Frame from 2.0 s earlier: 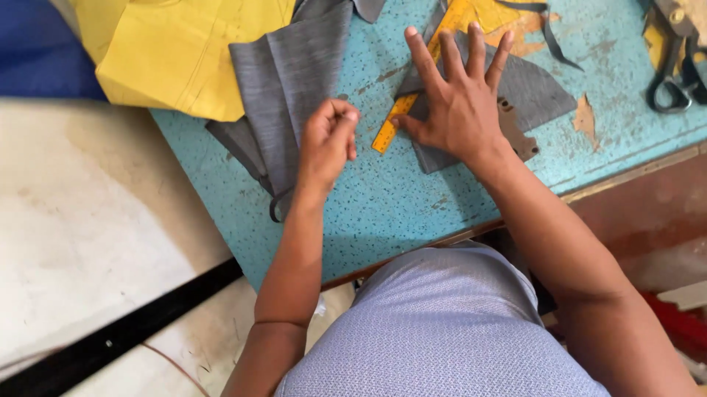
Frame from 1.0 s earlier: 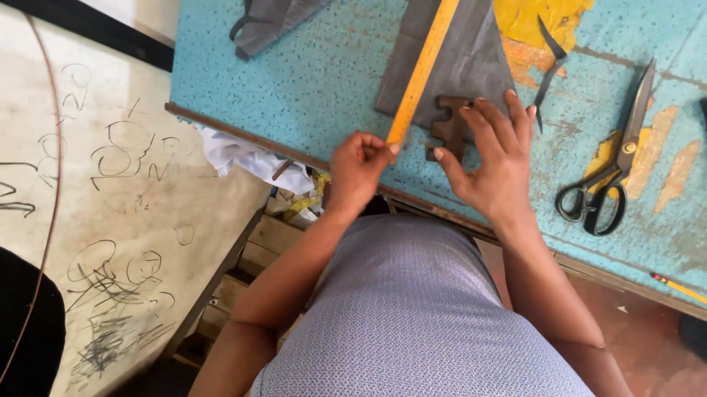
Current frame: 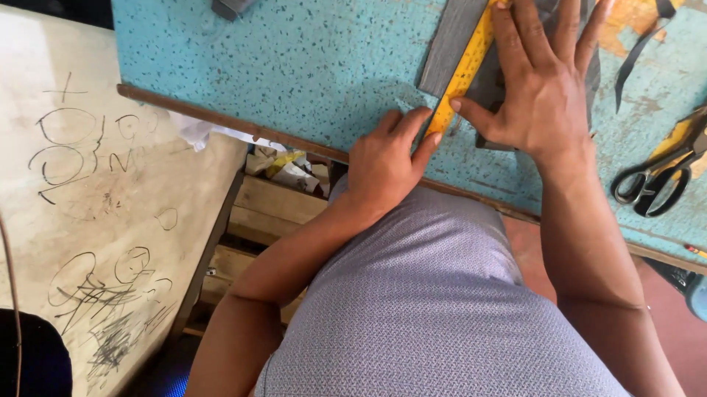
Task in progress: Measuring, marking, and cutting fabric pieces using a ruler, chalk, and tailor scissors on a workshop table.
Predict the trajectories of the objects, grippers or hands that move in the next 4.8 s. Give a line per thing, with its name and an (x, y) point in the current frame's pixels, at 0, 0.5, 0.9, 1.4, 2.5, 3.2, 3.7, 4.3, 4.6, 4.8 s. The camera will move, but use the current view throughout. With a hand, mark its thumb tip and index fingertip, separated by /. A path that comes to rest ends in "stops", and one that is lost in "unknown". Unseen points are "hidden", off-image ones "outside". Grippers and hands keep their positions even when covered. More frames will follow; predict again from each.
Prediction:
yellow ruler: (477, 42) (472, 55) (475, 72) stops
orange tailor's chalk: hidden hidden hidden hidden hidden (462, 26) (459, 45) (447, 56) (453, 51) (458, 41)
small cut grey fabric panel: (486, 55) (486, 55) (486, 55) (486, 55) (506, 69) (507, 65) (510, 60) (509, 60) (511, 54) (513, 55)
left hand: (436, 132)/(427, 113) (419, 123)/(418, 105) (418, 105)/(415, 88) (423, 89)/(419, 72) (448, 64)/(448, 73) (460, 35)/(476, 8) (460, 41)/(458, 43) (441, 60)/(446, 61) (451, 57)/(454, 58) (459, 43)/(459, 49)
right hand: (446, 99)/outside (453, 99)/(496, 7) (459, 99)/(496, 9) (453, 101)/(496, 8) (459, 100)/(477, 5) (461, 101)/(496, 34) (463, 99)/(497, 32) (460, 98)/(495, 28) (463, 96)/(498, 29) (460, 91)/(500, 30)

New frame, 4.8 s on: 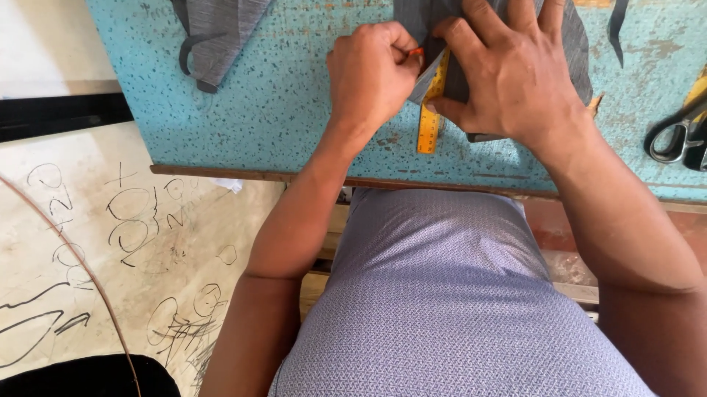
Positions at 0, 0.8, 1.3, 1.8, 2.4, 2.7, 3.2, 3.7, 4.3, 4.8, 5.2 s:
orange tailor's chalk: (415, 53) hidden hidden hidden hidden (355, 57) (413, 59) (417, 73) (428, 22) (404, 19) (382, 17)
small cut grey fabric panel: (458, 62) (475, 14) outside (459, 30) (456, 30) (457, 33) (448, 56) (457, 61) (458, 63) (460, 67) (485, 37)
left hand: (418, 53)/(419, 59) outside outside (413, 74)/(402, 87) (442, 85)/(434, 91) (366, 58)/(368, 30) (413, 53)/(415, 40) (415, 78)/(422, 65) (425, 9)/(420, 28) outside/(432, 16) outside
right hand: (430, 100)/(449, 33) (432, 113)/(449, 32) (433, 112)/(450, 33) (433, 111)/(423, 28) (435, 96)/(438, 37) (439, 109)/(454, 41) (437, 109)/(456, 46) (438, 107)/(454, 45) (435, 107)/(459, 39) (442, 113)/(466, 50) (445, 118)/(461, 45)

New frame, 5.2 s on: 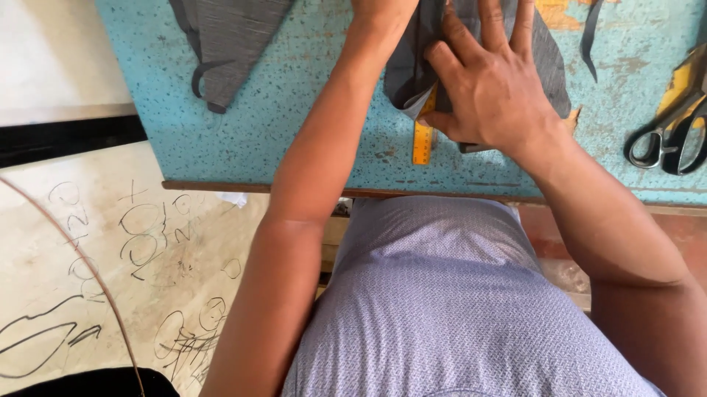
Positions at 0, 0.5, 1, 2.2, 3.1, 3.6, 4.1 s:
yellow ruler: (426, 110) (426, 110) (429, 16) outside outside stops
orange tailor's chalk: (364, 28) (335, 26) (482, 147) hidden (478, 16) (483, 67) (488, 118)
brown notched metal weight: (473, 147) (473, 147) (473, 147) (610, 118) (600, 109) stops
left hand: outside/(413, 2) (326, 16)/(325, 3) (414, 132)/(395, 108) (619, 88)/(624, 59) (487, 53)/outside (488, 55)/outside unknown
right hand: (428, 119)/(438, 52) (387, 105)/(394, 48) (466, 151)/(469, 135) (571, 124)/(623, 138) (488, 17)/(482, 13) outside/(563, 14) (501, 110)/(498, 114)

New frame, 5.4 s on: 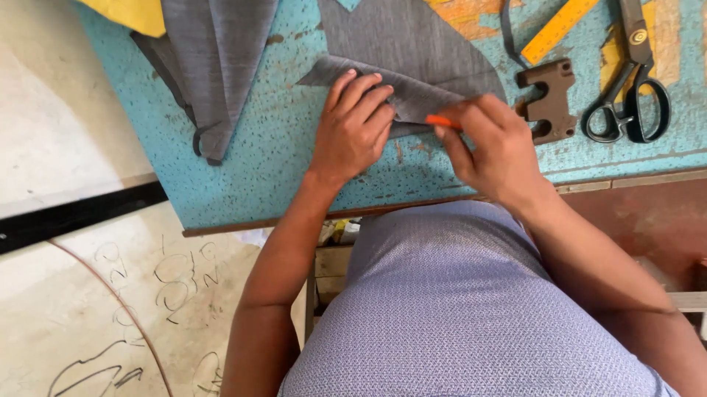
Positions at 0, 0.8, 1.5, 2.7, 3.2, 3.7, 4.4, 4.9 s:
orange tailor's chalk: (441, 121) (551, 111) (666, 100) (690, 97) (687, 107) stops
black tailor scissors: (637, 44) (637, 44) (637, 44) (637, 44) (637, 44) (638, 58) (549, 169) (378, 157)
small cut grey fabric panel: (409, 61) (375, 56) hidden hidden hidden hidden hidden hidden
large grey fabric: (215, 61) (215, 61) (215, 61) (215, 61) (217, 23) (244, 91) (252, 112) hidden
right hand: (439, 125)/(434, 118) (393, 96)/(407, 92) (687, 102)/(680, 95) outside (661, 133)/(690, 110) (624, 137)/(639, 122) (577, 217)/(542, 216) (374, 206)/(403, 208)

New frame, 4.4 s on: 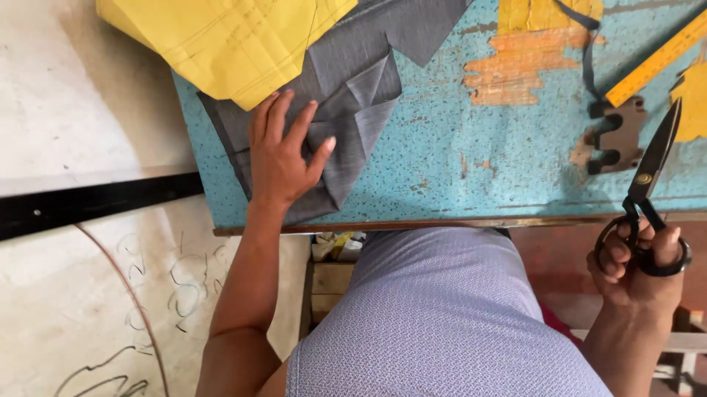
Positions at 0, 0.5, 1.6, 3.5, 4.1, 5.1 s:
black tailor scissors: (641, 185) (465, 159) (416, 87) (692, 185) (685, 58) (617, 31)
large grey fabric: (342, 99) hidden (353, 69) (416, 19) outside outside
grey fabric offcut: hidden hidden hidden (501, 112) (482, 134) (481, 130)
right hand: (671, 233)/(622, 232) (453, 209)/(481, 214) (397, 142)/(438, 147) outside outside (647, 55)/(704, 17)

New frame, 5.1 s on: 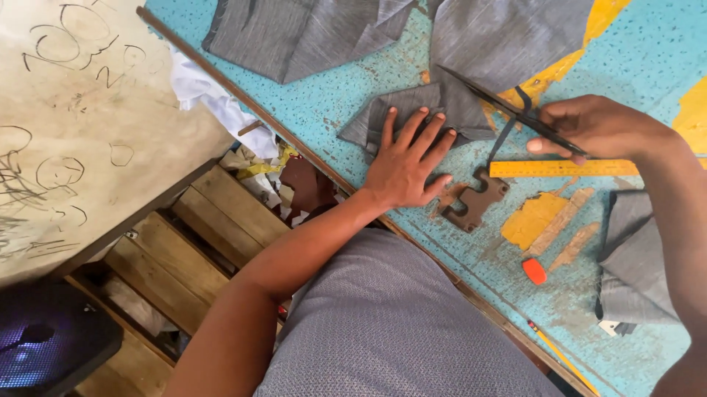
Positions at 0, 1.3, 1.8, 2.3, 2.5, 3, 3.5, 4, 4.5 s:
black tailor scissors: (521, 117) (587, 131) (613, 134) (638, 137) (647, 138) (647, 138) (647, 138) hidden hidden
large grey fabric: (370, 22) (370, 22) (370, 22) (370, 22) (370, 22) (370, 22) (370, 22) (370, 22) outside
grey fabric offcut: (400, 116) (359, 223) (265, 218) hidden hidden hidden hidden hidden hidden
yellow paper pattern: outside outside outside outside outside outside outside (653, 107) hidden
left hand: (453, 178)/(452, 134) (373, 194)/(343, 207) (284, 198)/(280, 195) outside outside outside unknown
right hand: (523, 148)/(565, 149) (579, 168)/(605, 170) unknown

